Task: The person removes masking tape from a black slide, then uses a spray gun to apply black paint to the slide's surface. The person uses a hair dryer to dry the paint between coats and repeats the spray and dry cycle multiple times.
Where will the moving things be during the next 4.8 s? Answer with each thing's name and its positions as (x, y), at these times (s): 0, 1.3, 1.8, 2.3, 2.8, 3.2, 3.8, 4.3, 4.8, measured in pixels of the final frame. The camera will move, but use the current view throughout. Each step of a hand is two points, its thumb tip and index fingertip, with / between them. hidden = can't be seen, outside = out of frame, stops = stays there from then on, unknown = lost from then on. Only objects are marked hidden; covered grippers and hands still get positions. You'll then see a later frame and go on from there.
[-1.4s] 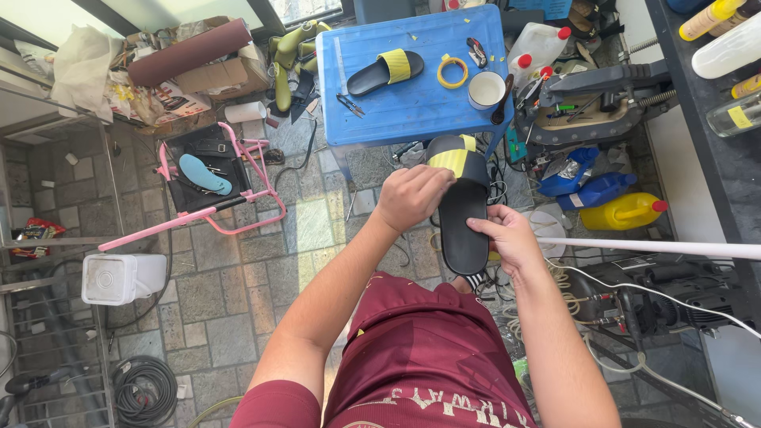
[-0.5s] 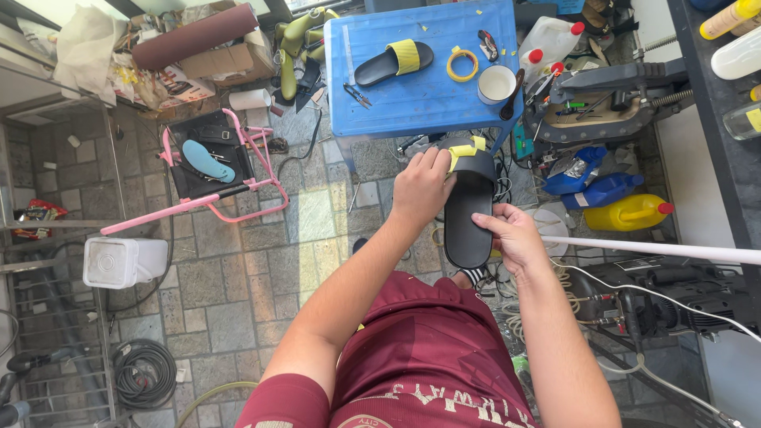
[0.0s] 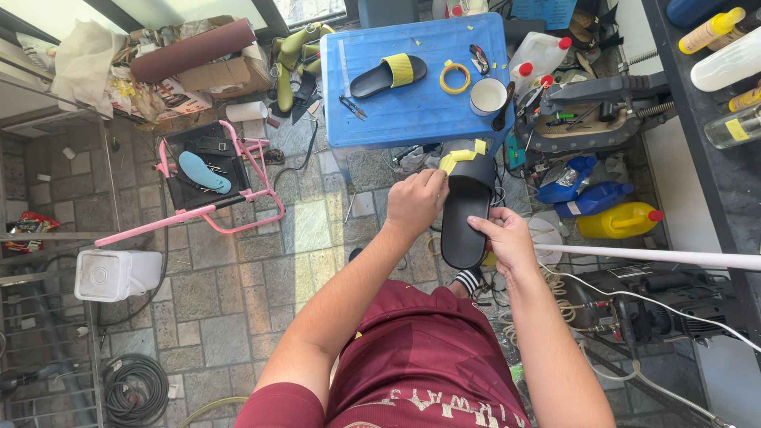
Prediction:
black slide sandal: (467, 207) (474, 203) (474, 209) (480, 195) (481, 193) (478, 206) (475, 207) (473, 211) (470, 222)
yellow masking tape strips: (457, 158) (463, 152) (460, 158) (471, 144) (473, 142) (460, 154) (463, 154) (455, 161) (446, 179)
left hand: (445, 181)/(442, 177) (453, 177)/(441, 178) (447, 188)/(444, 180) (454, 182)/(438, 182) (452, 182)/(445, 180) (443, 192)/(442, 183) (450, 193)/(443, 188) (442, 200)/(438, 192) (419, 192)/(415, 185)
right hand: (472, 220)/(479, 212) (482, 217)/(488, 210) (494, 225)/(492, 214) (492, 216)/(494, 206) (490, 215)/(494, 203) (500, 219)/(492, 209) (497, 220)/(486, 210) (496, 224)/(482, 216) (494, 236)/(476, 226)

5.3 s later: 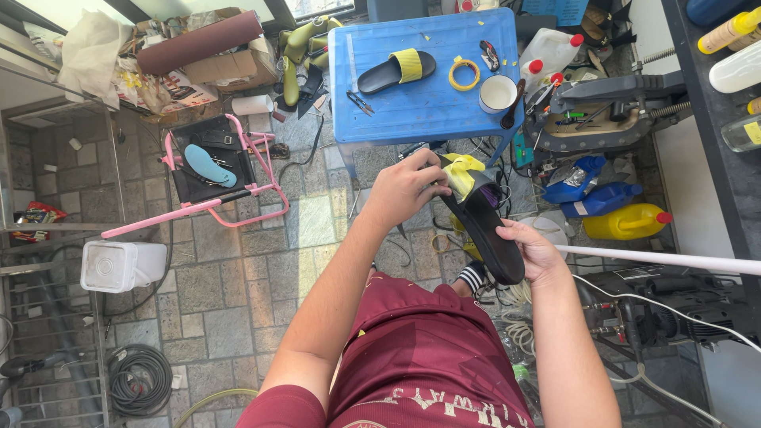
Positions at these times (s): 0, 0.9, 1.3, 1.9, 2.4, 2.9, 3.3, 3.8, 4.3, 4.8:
black slide sandal: (480, 219) (486, 222) (485, 220) (480, 219) (481, 225) (485, 222) (487, 223) (482, 219) (484, 216) (485, 201)
yellow masking tape strips: (461, 172) (470, 181) (466, 177) (459, 184) (452, 196) (459, 194) (457, 199) (452, 180) (456, 182) (405, 163)
left hand: (451, 193)/(442, 181) (437, 182)/(447, 172) (466, 197)/(464, 188) (435, 181)/(429, 180) (414, 160)/(414, 161) (458, 198)/(449, 186) (456, 194)/(442, 178) (446, 178)/(441, 168) (474, 186)/(465, 177) (418, 158)/(410, 148)
right hand: (501, 230)/(486, 222) (509, 237)/(493, 225) (504, 234)/(490, 222) (504, 242)/(498, 220) (509, 250)/(505, 225) (504, 247)/(508, 224) (509, 249)/(511, 226) (503, 248)/(506, 224) (504, 242)/(513, 217) (502, 233)/(511, 211)

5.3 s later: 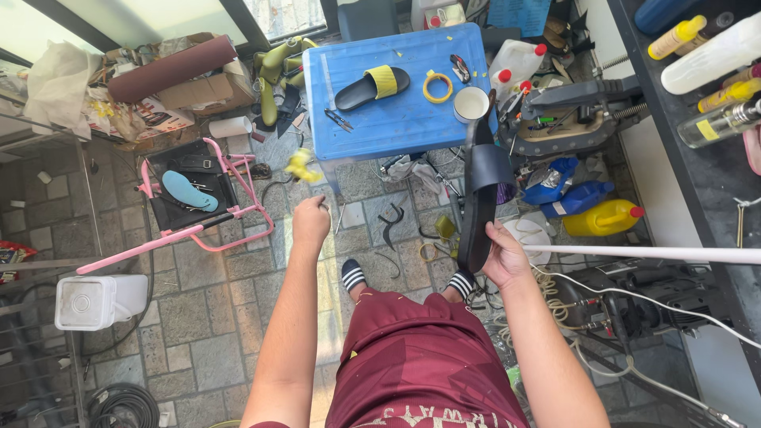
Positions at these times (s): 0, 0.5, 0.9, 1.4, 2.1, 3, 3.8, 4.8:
black slide sandal: (479, 188) (496, 169) (496, 159) (464, 164) (483, 176) (548, 192) (521, 181) (537, 176)
yellow masking tape strips: (302, 166) (317, 204) stops
left hand: (322, 201)/(324, 191) (382, 285)/(382, 263) (344, 283)/(337, 260) (299, 283)/(289, 254) (441, 237)/(413, 190) (508, 244)/(497, 203) (478, 205)/(461, 175) (497, 202)/(469, 175)
right hand: (490, 225)/(482, 213) (493, 202)/(487, 195) (490, 192)/(483, 182) (456, 202)/(450, 188) (470, 212)/(464, 196) (513, 214)/(507, 193) (484, 231)/(480, 213) outside

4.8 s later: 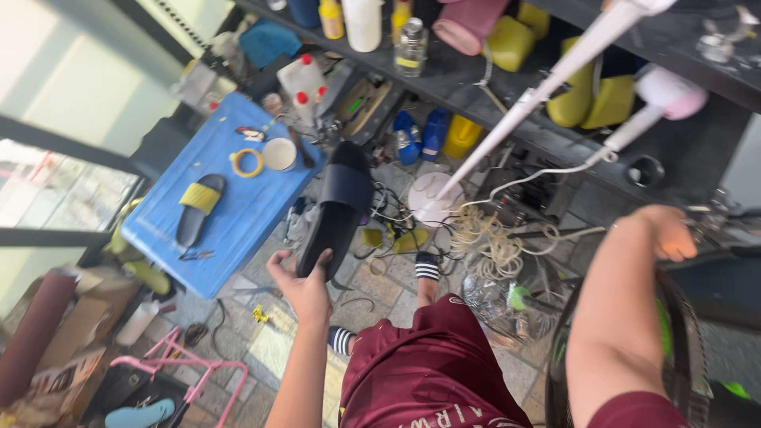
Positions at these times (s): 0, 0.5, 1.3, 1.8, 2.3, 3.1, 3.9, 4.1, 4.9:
black slide sandal: (338, 209) (329, 207) (335, 253) (288, 246) (248, 265) (233, 284) (231, 292) stops
metal spray gun with cup: hidden hidden hidden (599, 224) (423, 236) (288, 286) (290, 297) (291, 294) (284, 293)
left hand: (325, 255)/(288, 254) (325, 256)/(301, 250) (341, 301)/(335, 264) (310, 280)/(294, 264) (252, 313)/(236, 301) (227, 333)/(217, 320) (221, 333)/(212, 322) stops
right hand: (668, 217)/(679, 246) (691, 217)/(707, 241) unknown

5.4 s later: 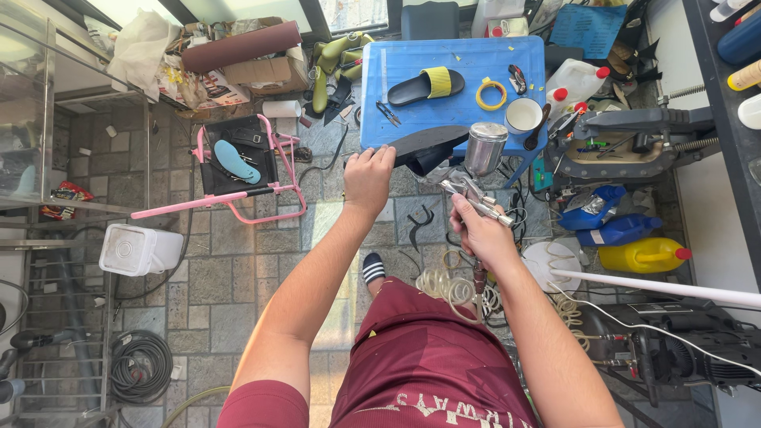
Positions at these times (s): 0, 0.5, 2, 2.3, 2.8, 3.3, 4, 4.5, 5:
black slide sandal: (423, 146) (423, 145) (411, 149) (414, 149) (409, 149) (413, 156) stops
left hand: (383, 164)/(389, 149) (381, 163)/(388, 148) (373, 172)/(374, 157) (374, 169)/(377, 157) (376, 178)/(373, 159) (378, 184)/(374, 163) stops
right hand: (457, 198)/(454, 217) (469, 194)/(469, 212) (470, 199)/(472, 213) (469, 198)/(475, 208) (466, 209)/(462, 219) (467, 204)/(473, 221) (463, 207)/(466, 215) (460, 209)/(461, 223) (467, 202)/(472, 222)

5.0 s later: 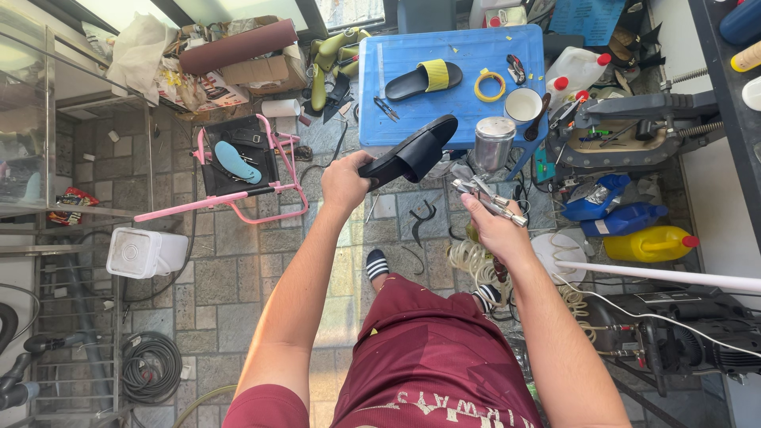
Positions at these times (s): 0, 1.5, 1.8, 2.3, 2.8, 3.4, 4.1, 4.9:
black slide sandal: (409, 153) (404, 159) (407, 162) (406, 163) (405, 167) (407, 167) (407, 172) (413, 181)
metal spray gun with cup: (485, 191) (484, 191) (493, 186) (476, 194) (479, 199) (494, 193) (484, 196) (500, 201)
left hand: (376, 181)/(372, 161) (378, 191)/(372, 166) (380, 193)/(374, 168) (381, 196)/(376, 171) (382, 199)/(381, 177) (382, 199)/(382, 177) (382, 203)/(383, 181) (389, 208)/(391, 191)
right hand: (466, 197)/(471, 217) (467, 201)/(470, 217) (475, 195)/(477, 206) (460, 207)/(466, 221) (461, 210)/(470, 228) (476, 200)/(481, 218) (466, 209)/(468, 223) (481, 209)/(482, 222)

